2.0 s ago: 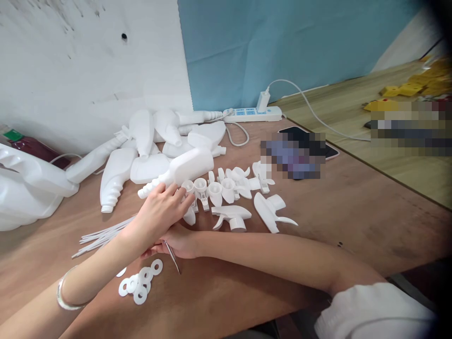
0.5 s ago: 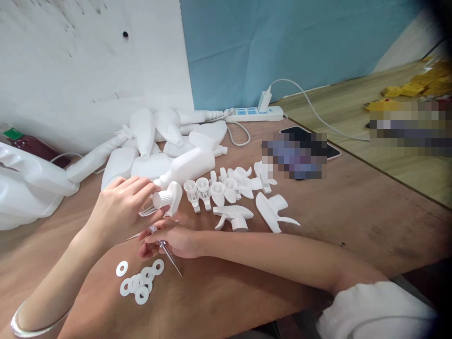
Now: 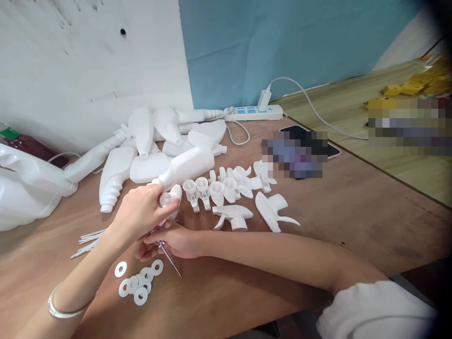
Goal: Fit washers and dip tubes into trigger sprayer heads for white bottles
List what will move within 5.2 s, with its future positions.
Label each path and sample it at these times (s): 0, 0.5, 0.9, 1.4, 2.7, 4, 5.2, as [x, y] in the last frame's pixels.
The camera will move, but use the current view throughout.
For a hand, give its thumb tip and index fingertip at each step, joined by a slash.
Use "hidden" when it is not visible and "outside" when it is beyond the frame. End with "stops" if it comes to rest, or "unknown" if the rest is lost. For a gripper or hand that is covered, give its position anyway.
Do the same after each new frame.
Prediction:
white trigger sprayer head: [170, 200] [176, 202] [180, 200] stops
white plastic spray bottle: [89, 160] [89, 160] [89, 160] [89, 160] [94, 154] [64, 199] [30, 228]
white trigger sprayer head: [121, 132] [121, 132] [121, 132] [121, 132] [119, 134] [140, 171] [139, 226]
slim metal screwdriver: [165, 250] [165, 249] [164, 248] [165, 250] [160, 269] [169, 277] [169, 277]
left hand: [175, 199]/[157, 207] [182, 187]/[162, 210] [183, 185]/[172, 209] [178, 201]/[171, 221] [90, 172]/[81, 157] [76, 212]/[51, 198] unknown
right hand: [134, 239]/[140, 244] [132, 233]/[134, 242] [134, 235]/[134, 242] [135, 239]/[137, 242] [139, 243]/[136, 237] [145, 242]/[144, 224] [140, 228]/[141, 215]

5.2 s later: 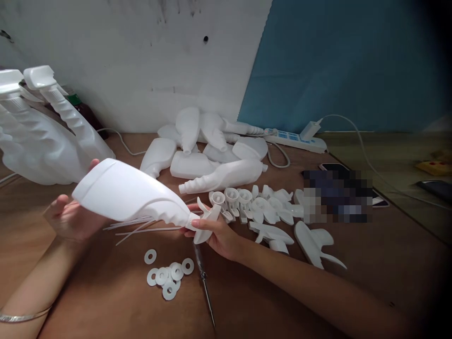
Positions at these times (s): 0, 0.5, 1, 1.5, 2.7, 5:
white plastic spray bottle: [129, 196] [128, 201] [129, 202] [128, 204] [142, 199] [136, 195]
right hand: [192, 223]/[187, 210] [190, 226]/[187, 212] [189, 225]/[189, 210] [190, 224]/[188, 212] [188, 225]/[192, 214] [188, 226]/[196, 218]

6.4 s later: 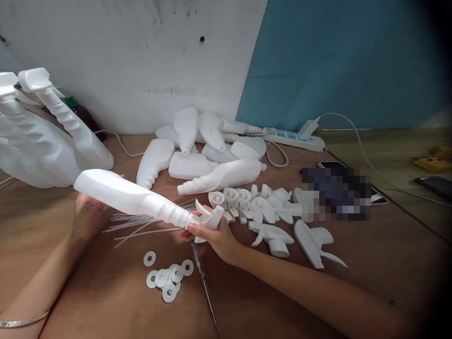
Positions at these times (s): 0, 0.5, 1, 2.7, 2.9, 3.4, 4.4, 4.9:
left hand: [99, 195]/[112, 180] [91, 189]/[107, 181] [89, 194]/[108, 185] [86, 186]/[104, 193] [80, 187]/[110, 184] [91, 199]/[105, 176] [101, 196]/[109, 178] [84, 198]/[119, 182]

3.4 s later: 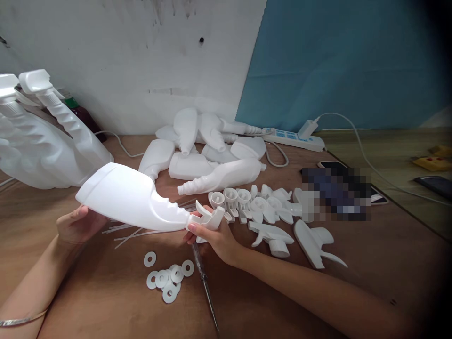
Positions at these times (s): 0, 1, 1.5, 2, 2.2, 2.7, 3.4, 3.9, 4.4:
white plastic spray bottle: [129, 197] [131, 197] [129, 199] [129, 197] [133, 199] [135, 205] [133, 202] [133, 194] [134, 193]
left hand: [91, 200]/[105, 177] [101, 197]/[109, 178] [84, 199]/[119, 182] unknown

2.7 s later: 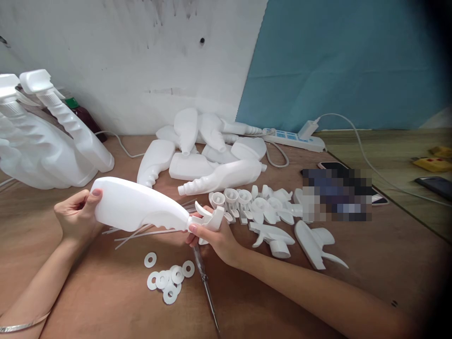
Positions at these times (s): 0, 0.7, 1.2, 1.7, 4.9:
white plastic spray bottle: [136, 205] [134, 202] [134, 194] [135, 193] [164, 128]
white trigger sprayer head: [207, 221] [207, 221] [208, 222] [208, 222] [197, 234]
left hand: [101, 192]/[81, 214] [96, 195]/[90, 209] [103, 193]/[96, 184] [111, 193]/[101, 177] [163, 137]/[160, 136]
right hand: [189, 226]/[195, 221] [189, 227]/[195, 222] [189, 228]/[195, 221] [189, 227]/[196, 222] [186, 251]/[183, 234]

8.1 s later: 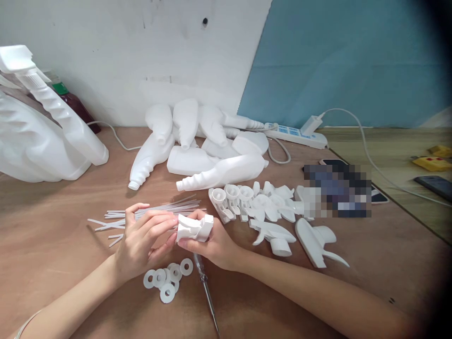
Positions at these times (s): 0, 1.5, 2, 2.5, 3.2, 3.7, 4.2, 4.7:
left hand: [173, 229]/[179, 224] [175, 231]/[178, 232] [172, 237]/[181, 231] [171, 237]/[180, 230] [170, 236]/[181, 232] [168, 233]/[176, 238] [169, 232]/[166, 245] [171, 235]/[174, 236]

